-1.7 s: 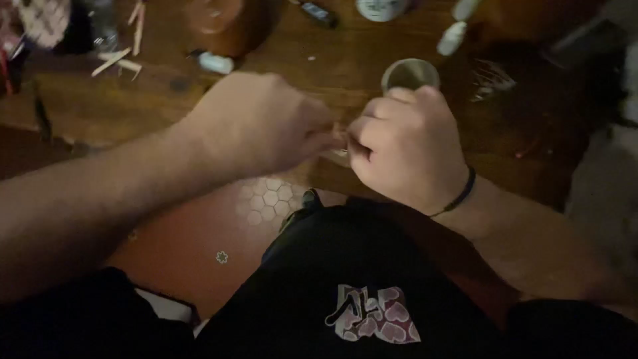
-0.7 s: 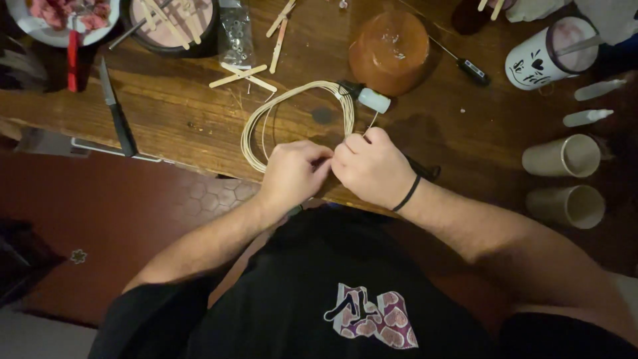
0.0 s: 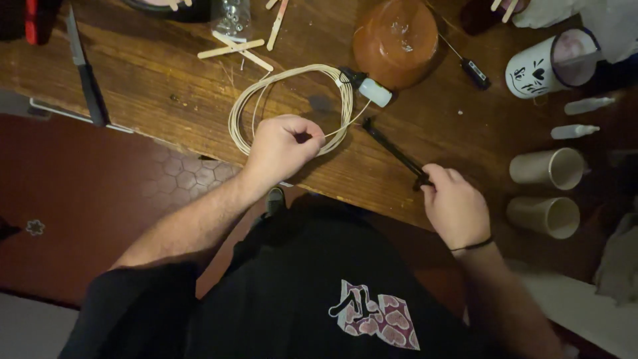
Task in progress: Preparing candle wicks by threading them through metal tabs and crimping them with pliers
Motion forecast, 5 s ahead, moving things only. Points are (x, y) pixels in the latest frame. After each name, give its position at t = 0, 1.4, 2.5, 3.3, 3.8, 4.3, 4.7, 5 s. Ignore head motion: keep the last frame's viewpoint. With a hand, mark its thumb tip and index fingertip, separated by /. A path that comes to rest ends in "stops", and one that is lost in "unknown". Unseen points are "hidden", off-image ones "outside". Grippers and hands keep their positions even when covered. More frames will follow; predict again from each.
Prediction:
coil of cream wick string: (291, 110) (287, 113) (294, 116) (313, 112) (296, 108) stops
black wick trimmer: (397, 153) (374, 175) (412, 181) (433, 165) stops
short cut wick piece: hidden (362, 133) hidden hidden hidden (354, 126) (348, 75) (352, 104)
left hand: (320, 141)/(322, 138) (322, 150)/(319, 151) (316, 141)/(316, 137) (291, 155)/(282, 151) (227, 134)/(226, 131) (257, 110)/(269, 96) (297, 129)/(315, 112) (313, 135)/(330, 125)
right hand: (426, 190)/(426, 170) (402, 208)/(393, 191) (450, 199)/(442, 184) (328, 155)/(333, 153) (316, 154)/(319, 155) (354, 139)/(349, 138) (344, 145)/(343, 148) (352, 108)/(352, 100)

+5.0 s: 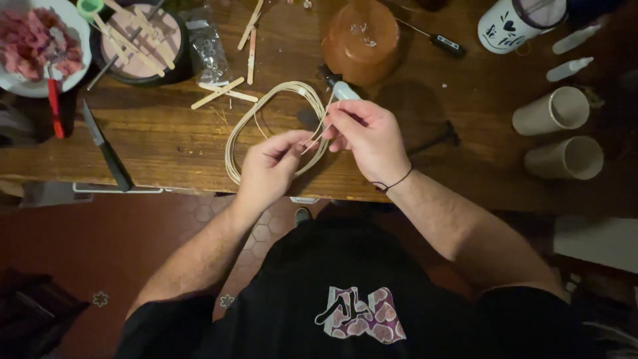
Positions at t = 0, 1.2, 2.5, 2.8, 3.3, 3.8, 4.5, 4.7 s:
coil of cream wick string: (277, 132) (280, 143) (277, 137) (273, 140) (261, 151) (260, 153) (263, 150) (263, 150)
black wick trimmer: (433, 143) (433, 143) (410, 151) (401, 152) (367, 133) (364, 130) (358, 133) (360, 155)
short cut wick piece: (327, 110) (295, 106) (247, 65) (265, 75) (307, 75) (313, 69) (317, 62) (316, 61)
left hand: (303, 148)/(315, 135) (298, 68)/(297, 75) (267, 106)/(269, 105) (276, 109)/(279, 109) (282, 125)/(291, 126) (279, 124)/(287, 122) (282, 119)/(289, 116) (285, 115)/(291, 112)
right hand: (330, 114)/(330, 106) (291, 129)/(291, 135) (452, 137)/(434, 134) (445, 157)/(431, 157) (422, 148)/(391, 122) (413, 142)/(389, 129) (401, 149)/(391, 144) (409, 167)/(397, 161)

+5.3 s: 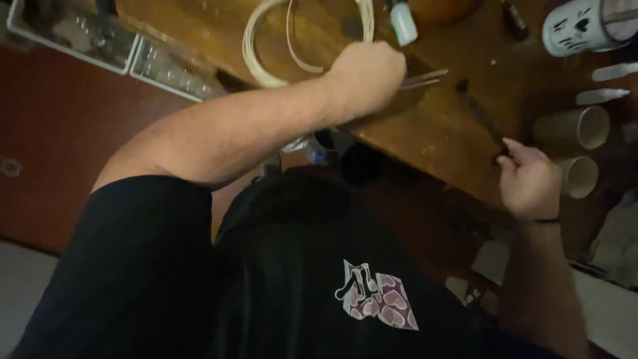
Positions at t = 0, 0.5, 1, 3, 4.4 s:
black wick trimmer: (484, 120) (631, 50) hidden hidden hidden
short cut wick piece: (421, 77) (536, 8) hidden hidden hidden
short cut wick piece: (419, 85) (542, 20) hidden hidden hidden
orange spray can: hidden (466, 27) (466, 27) outside (317, 39)
left hand: (384, 74)/(385, 83) (338, 89)/(344, 89) (296, 202)/(294, 203) (282, 190)/(261, 198) (276, 184)/(261, 194)
right hand: (504, 158)/(504, 140) (611, 111)/(604, 111) (426, 128)/(427, 119) (347, 24)/(361, 9) (351, 85)/(356, 76)

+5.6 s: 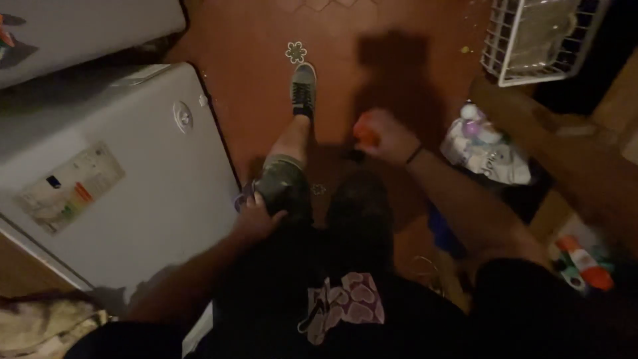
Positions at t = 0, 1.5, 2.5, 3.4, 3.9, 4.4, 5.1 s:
orange spray can: (365, 135) (312, 159) (303, 148) (326, 163) (380, 165) (370, 139) (376, 207)
left hand: (285, 214)/(254, 193) (329, 181)/(302, 141) (309, 161)/(301, 140) (337, 172)/(317, 154) (261, 241)/(253, 239) (237, 296)/(238, 293) (157, 276)/(156, 276)
right hand: (359, 146)/(360, 131) (317, 152)/(312, 143) (467, 182)/(472, 180) (364, 217)/(363, 175) (370, 176)/(372, 149) (359, 132)/(367, 117) (369, 202)/(383, 192)

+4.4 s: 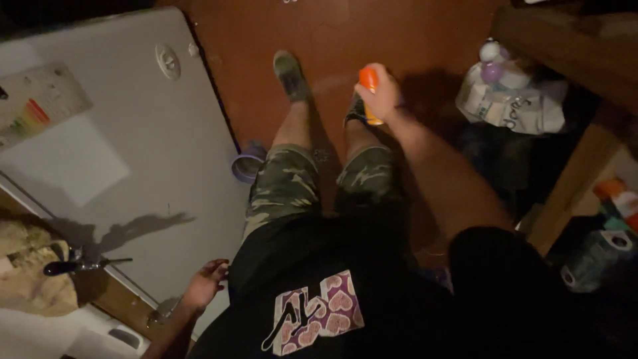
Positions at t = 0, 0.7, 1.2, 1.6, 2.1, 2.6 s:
orange spray can: (371, 94) (378, 172) (374, 154) (367, 164) (377, 146) (378, 52)
left hand: (227, 263)/(230, 262) (140, 234)/(141, 235) (95, 231)/(102, 219) unknown
right hand: (358, 86)/(368, 68) (370, 166)/(386, 155) (368, 141)/(380, 143) (365, 149)/(380, 151) (372, 156)/(380, 133) (378, 64)/(388, 44)

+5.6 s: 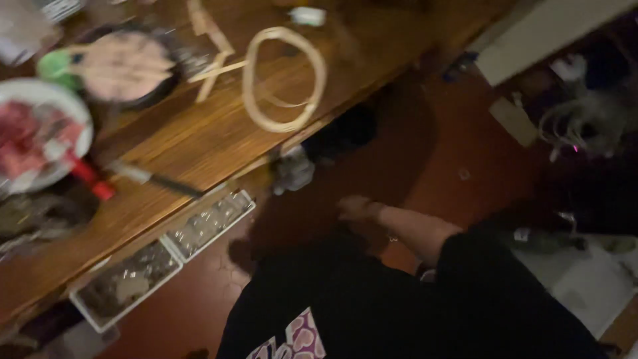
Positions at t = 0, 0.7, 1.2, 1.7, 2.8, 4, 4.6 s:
coil of cream wick string: (284, 80) (284, 80) (284, 80) (311, 94) (331, 107) (333, 106) (330, 112)
short cut wick piece: hidden (439, 43) (439, 43) (439, 43) (432, 39) outside outside
left hand: (191, 339)/(209, 334) (433, 146)/(411, 143) (430, 79)/(427, 65) (361, 109)/(357, 106) (375, 35)/(375, 31) (390, 19)/(387, 17) (374, 27)/(376, 31)
right hand: (337, 220)/(337, 208) (460, 251)/(464, 237) (483, 110)/(478, 100) (459, 71)/(453, 67) (423, 60)/(424, 64) outside outside

